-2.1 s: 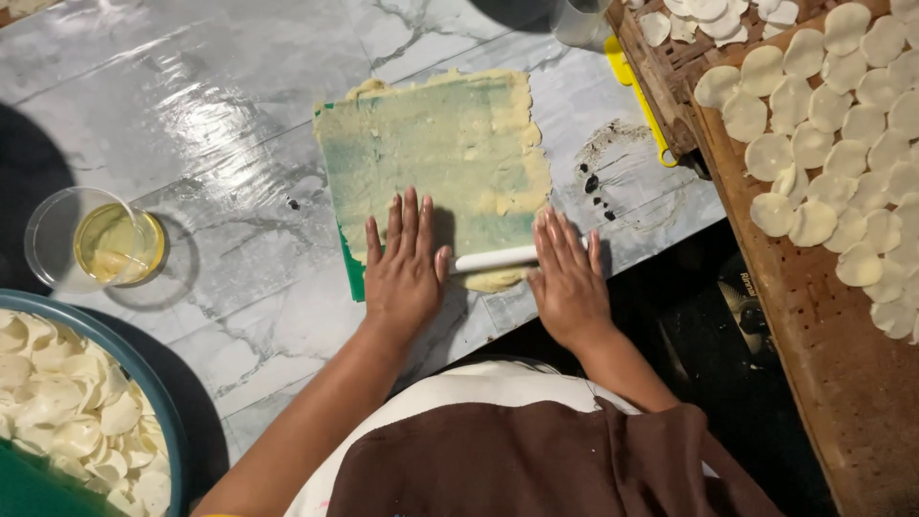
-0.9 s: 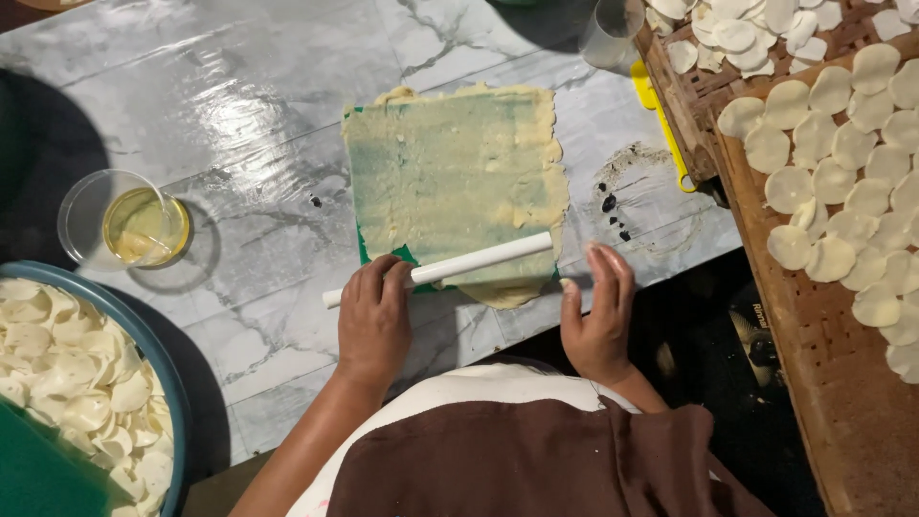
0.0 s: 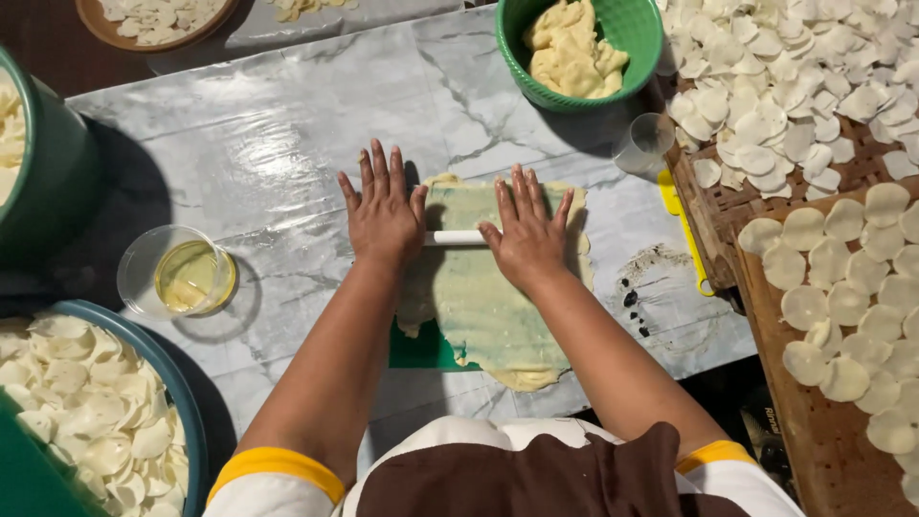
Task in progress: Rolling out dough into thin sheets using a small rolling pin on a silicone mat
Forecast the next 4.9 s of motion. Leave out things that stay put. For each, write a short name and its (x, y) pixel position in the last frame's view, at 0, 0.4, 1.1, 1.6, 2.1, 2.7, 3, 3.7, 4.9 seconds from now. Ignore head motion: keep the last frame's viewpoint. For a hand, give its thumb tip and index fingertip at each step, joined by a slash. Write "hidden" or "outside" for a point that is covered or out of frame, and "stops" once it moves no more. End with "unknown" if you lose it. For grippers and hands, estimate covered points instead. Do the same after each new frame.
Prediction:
white rolling pin: (459, 237) (456, 256) (447, 255) (448, 219) (446, 220) (448, 219) (447, 220) (445, 220) (434, 232)
small lump of dough: hidden hidden hidden hidden hidden (608, 28) (600, 41) (566, 37) (356, 315)
left hand: (429, 187)/(395, 152) (426, 226)/(398, 188) (406, 235)/(386, 194) (405, 159)/(371, 126) (399, 156)/(373, 123) (398, 157)/(374, 124) unknown
right hand: (480, 226)/(500, 182) (481, 275)/(497, 226) (446, 285)/(457, 236) (493, 151)/(490, 128) (607, 75)/(601, 55) (626, 61)/(623, 50) (594, 80)/(604, 68) (584, 107)/(579, 89) (485, 250)/(467, 232)

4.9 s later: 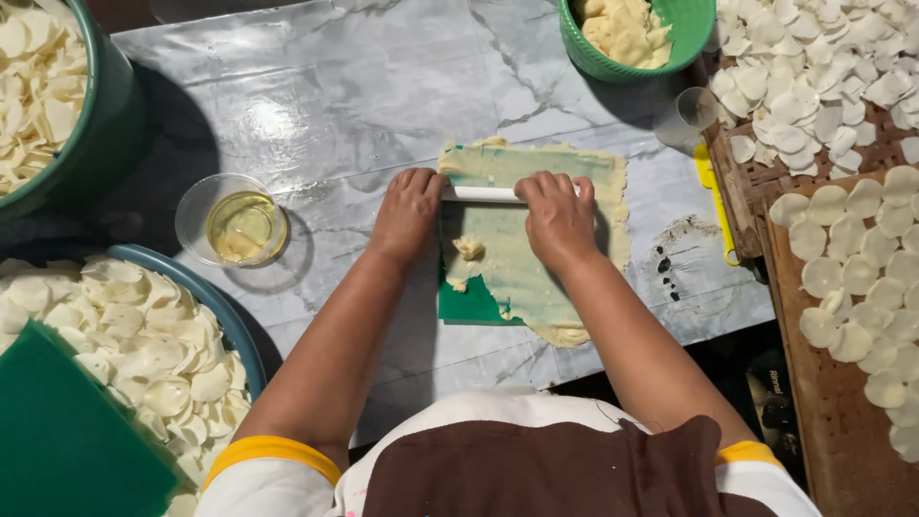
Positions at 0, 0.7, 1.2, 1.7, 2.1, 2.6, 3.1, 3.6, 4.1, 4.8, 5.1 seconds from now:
white rolling pin: (488, 194) (486, 247) (488, 254) (484, 256) (476, 263) (474, 274) (475, 273) (482, 285) (473, 225) (460, 197) (463, 183)
left hand: (441, 195)/(446, 185) (441, 229)/(437, 229) (447, 208)/(434, 169) (442, 209)/(421, 167) (431, 222)/(413, 172) (442, 235)/(422, 191) (442, 230)/(418, 183) (439, 262)/(422, 214) (439, 166)/(413, 128) (419, 154)/(395, 109) (427, 164)/(407, 126)
right hand: (536, 214)/(520, 195) (521, 267)/(509, 239) (508, 269)/(505, 235) (498, 268)/(511, 226) (512, 255)/(521, 227) (505, 261)/(530, 227) (510, 249)/(529, 215) (532, 296)/(515, 273) (496, 190)/(511, 157) (486, 167)/(503, 126) (482, 180)/(498, 141)

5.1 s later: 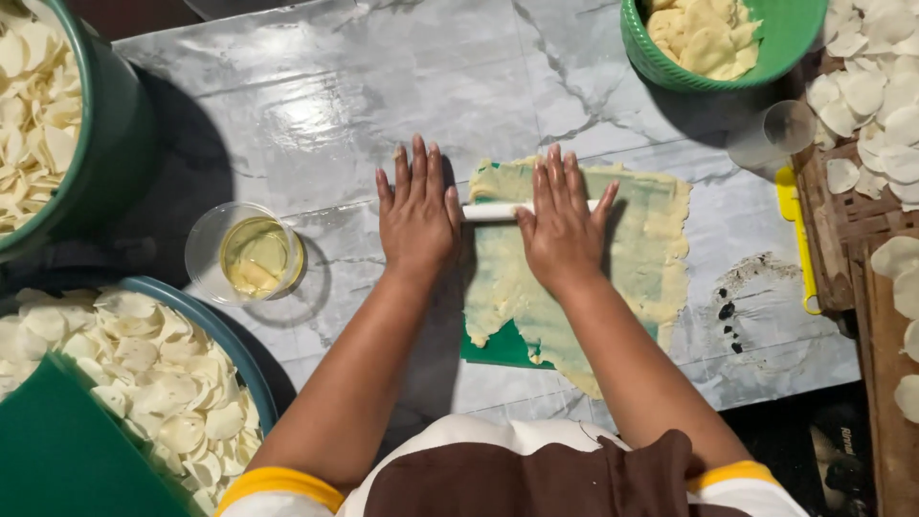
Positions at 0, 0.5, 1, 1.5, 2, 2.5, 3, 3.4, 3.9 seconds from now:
white rolling pin: (495, 213) (497, 224) (505, 196) (504, 208) (505, 191) (503, 235) (502, 287) (499, 323) (491, 353)
left hand: (456, 191)/(434, 146) (459, 205)/(437, 161) (460, 169)/(443, 128) (460, 199)/(442, 152) (465, 155)/(446, 116) (466, 179)/(443, 129) (459, 230)/(439, 181) (459, 299)/(447, 251) (453, 350)/(443, 299)
right hand: (517, 210)/(538, 165) (535, 238)/(525, 210) (517, 218)/(534, 170) (512, 241)/(537, 190) (513, 193)/(541, 141) (545, 194)/(571, 155) (558, 247)/(582, 207) (534, 333)/(551, 290) (530, 369)/(538, 327)

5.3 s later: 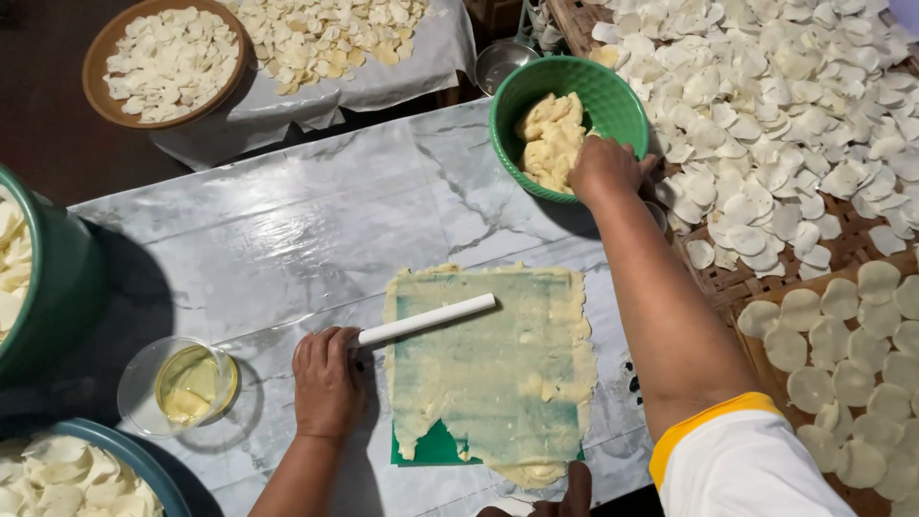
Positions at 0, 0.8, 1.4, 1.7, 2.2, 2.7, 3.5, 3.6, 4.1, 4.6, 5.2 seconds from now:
white rolling pin: (401, 327) (401, 327) (401, 327) (399, 328) (401, 327) (399, 328) (418, 371) (429, 374) (436, 378) (431, 399) (436, 408)
elongated piece of dough: hidden hidden (592, 155) (591, 152) (614, 154) (664, 115) (440, 379) stops
left hand: (349, 356)/(354, 331) (349, 356)/(356, 330) (351, 353)/(356, 331) (355, 352)/(356, 332) (353, 352)/(354, 330) (352, 357)/(351, 336) (365, 372)/(375, 357) (371, 375)/(384, 360) (384, 389)/(390, 372) (378, 417)/(387, 401) (390, 372)/(367, 331)
right hand: (580, 172)/(584, 163) (592, 126)/(592, 114) (587, 177)/(608, 158) (591, 176)/(597, 137) (606, 160)/(615, 142) (671, 116)/(682, 89) (473, 386)/(453, 346) (473, 390)/(456, 362) (485, 383)/(471, 351) (485, 397)/(467, 374) (464, 383)/(484, 338)

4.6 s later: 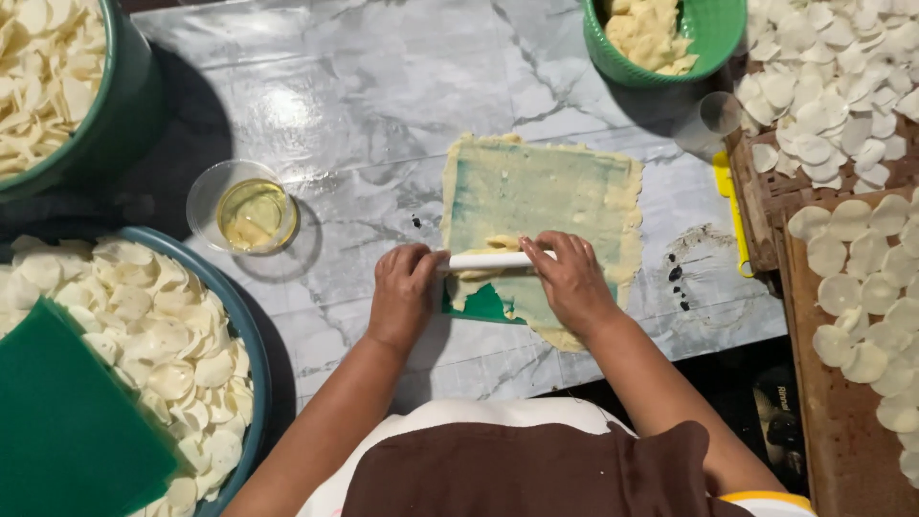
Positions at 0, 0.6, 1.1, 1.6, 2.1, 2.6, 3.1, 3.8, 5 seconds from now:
white rolling pin: (485, 261) (487, 272) (486, 296) (504, 255) (492, 268) (490, 272) (489, 291) (476, 313) (490, 286)
left hand: (433, 271)/(444, 256) (450, 230)/(429, 189) (449, 288)/(431, 244) (464, 243)/(448, 203) (453, 242)/(441, 195) (449, 250)/(431, 206) (449, 267)/(435, 222) (435, 301)/(421, 258) (458, 226)/(436, 175)
right hand: (535, 268)/(522, 242) (516, 252)/(541, 214) (537, 306)/(528, 281) (542, 272)/(543, 240) (524, 271)/(547, 229) (523, 270)/(543, 233) (519, 285)/(538, 243) (531, 333)/(521, 303) (528, 252)/(548, 216)

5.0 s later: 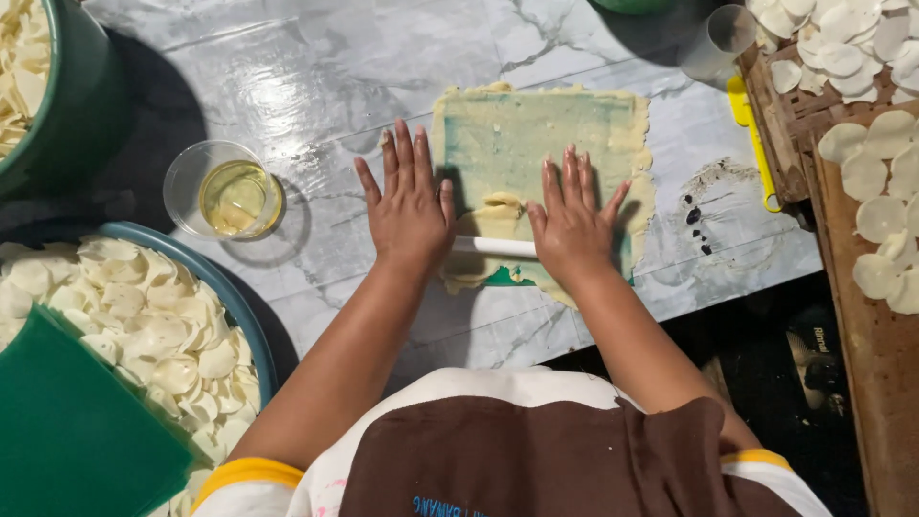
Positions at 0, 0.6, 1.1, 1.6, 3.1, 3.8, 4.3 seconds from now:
white rolling pin: (491, 246) (495, 282) (483, 244) (480, 210) (481, 233) (489, 189) (487, 215)
left hand: (449, 184)/(419, 131) (456, 286)/(441, 237) (441, 241)/(423, 198) (437, 152)/(406, 109) (434, 245)/(426, 221) (447, 156)/(429, 117) (438, 146)/(411, 98)
right hand: (528, 206)/(546, 165) (533, 292)/(544, 246) (515, 263)/(523, 219) (494, 181)/(531, 127) (550, 254)/(537, 228) (526, 176)/(550, 136) (541, 160)/(571, 122)

